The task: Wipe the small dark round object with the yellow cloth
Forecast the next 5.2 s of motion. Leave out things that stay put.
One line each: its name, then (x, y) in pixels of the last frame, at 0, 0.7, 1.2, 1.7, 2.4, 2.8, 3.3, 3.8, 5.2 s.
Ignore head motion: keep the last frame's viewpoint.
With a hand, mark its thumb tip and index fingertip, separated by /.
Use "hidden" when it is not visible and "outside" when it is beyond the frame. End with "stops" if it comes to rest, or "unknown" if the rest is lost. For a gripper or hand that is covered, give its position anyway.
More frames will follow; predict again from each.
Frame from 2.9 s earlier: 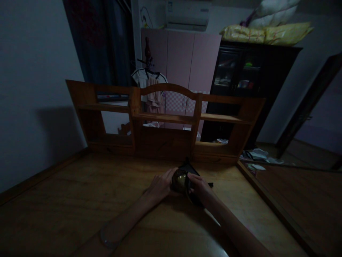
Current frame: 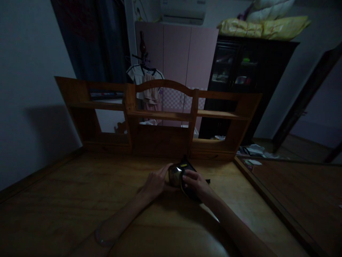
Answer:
yellow and dark grey cloth: (190, 181) (190, 181) (190, 181) (190, 180) (190, 181) (189, 181) (189, 182) (188, 188) (190, 192)
right hand: (184, 178)/(181, 174) (183, 178)/(182, 176) (183, 182)/(182, 176) (184, 176)/(183, 177) (185, 176)/(184, 177) (185, 177)/(182, 177) (184, 184)/(180, 177) (185, 179)/(182, 182) (183, 186)/(179, 177)

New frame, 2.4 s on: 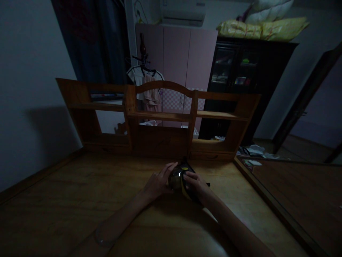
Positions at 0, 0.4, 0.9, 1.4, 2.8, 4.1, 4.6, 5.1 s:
yellow and dark grey cloth: (189, 181) (189, 182) (188, 183) (188, 189) (189, 193) stops
left hand: (172, 188)/(177, 164) (176, 192)/(177, 165) (177, 194)/(175, 162) (179, 191)/(179, 168) stops
right hand: (184, 177)/(183, 178) (184, 177)/(181, 178) (183, 185)/(180, 178) (184, 179)/(181, 182) (182, 187)/(179, 177) (184, 182)/(180, 176) (182, 181)/(180, 175) (181, 179)/(181, 178)

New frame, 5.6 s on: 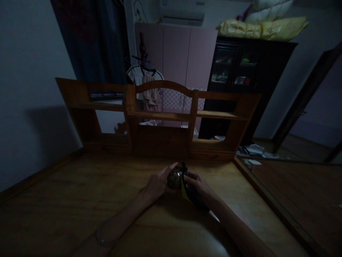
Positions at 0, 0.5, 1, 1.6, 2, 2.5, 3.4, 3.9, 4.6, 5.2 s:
left hand: (178, 192)/(176, 163) (173, 185)/(176, 163) (174, 185)/(175, 162) (179, 190)/(174, 166) (178, 189)/(174, 167) (180, 190)/(175, 163) (180, 190)/(174, 166) (180, 190)/(172, 161) (178, 190)/(172, 160) (176, 188)/(173, 161)
right hand: (184, 177)/(182, 177) (183, 182)/(182, 173) (182, 179)/(180, 172) (183, 178)/(181, 176) (182, 180)/(180, 176) (185, 176)/(183, 173) (185, 181)/(182, 175) (186, 178)/(182, 175) (182, 189)/(180, 182) (184, 182)/(181, 183)

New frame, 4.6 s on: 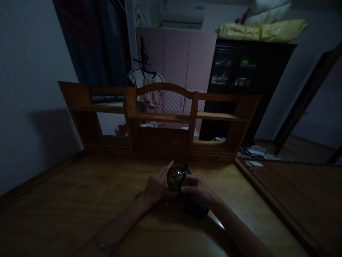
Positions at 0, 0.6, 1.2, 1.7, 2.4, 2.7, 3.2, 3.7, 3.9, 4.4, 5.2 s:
left hand: (178, 192)/(172, 162) (177, 190)/(173, 162) (176, 190)/(173, 163) (178, 185)/(171, 161) (176, 185)/(172, 161) (173, 182)/(172, 161) (170, 181)/(172, 161) (176, 188)/(172, 163) (176, 189)/(172, 162) (177, 188)/(173, 165) (177, 191)/(178, 171)
right hand: (183, 191)/(180, 183) (184, 184)/(181, 185) (179, 187)/(180, 182) (179, 184)/(179, 179) (183, 181)/(180, 176) (180, 185)/(180, 177) (180, 185)/(180, 177) (181, 186)/(181, 183) (181, 185)/(180, 184) (184, 177)/(184, 184) (180, 189)/(181, 190)

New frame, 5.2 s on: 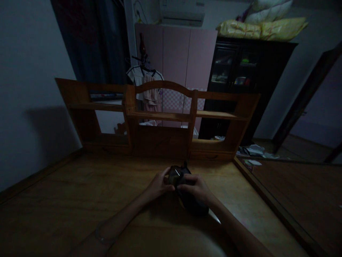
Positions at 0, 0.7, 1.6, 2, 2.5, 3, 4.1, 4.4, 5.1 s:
yellow and dark grey cloth: (190, 193) (188, 191) (188, 187) stops
left hand: (176, 189)/(177, 170) (173, 177)/(176, 170) (176, 175)/(174, 167) (179, 183)/(175, 160) (181, 191)/(177, 165) (179, 191)/(175, 168) (171, 182)/(173, 164) (174, 186)/(173, 166) (169, 181)/(172, 166)
right hand: (179, 188)/(180, 188) (176, 190)/(174, 188) (177, 185)/(177, 183) (181, 178)/(179, 175) (186, 172)/(181, 173) (179, 179)/(179, 174) (179, 179)/(178, 175) (179, 177)/(178, 177) (177, 183)/(179, 178)

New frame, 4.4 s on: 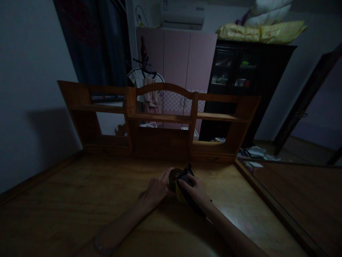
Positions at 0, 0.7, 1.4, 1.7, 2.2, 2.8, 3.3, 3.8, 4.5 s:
left hand: (174, 189)/(174, 168) (170, 184)/(172, 168) (171, 185)/(173, 169) (175, 189)/(174, 169) (178, 184)/(171, 167) (179, 183)/(172, 169) (179, 184)/(174, 170) (180, 201)/(178, 169) (180, 196)/(176, 173)

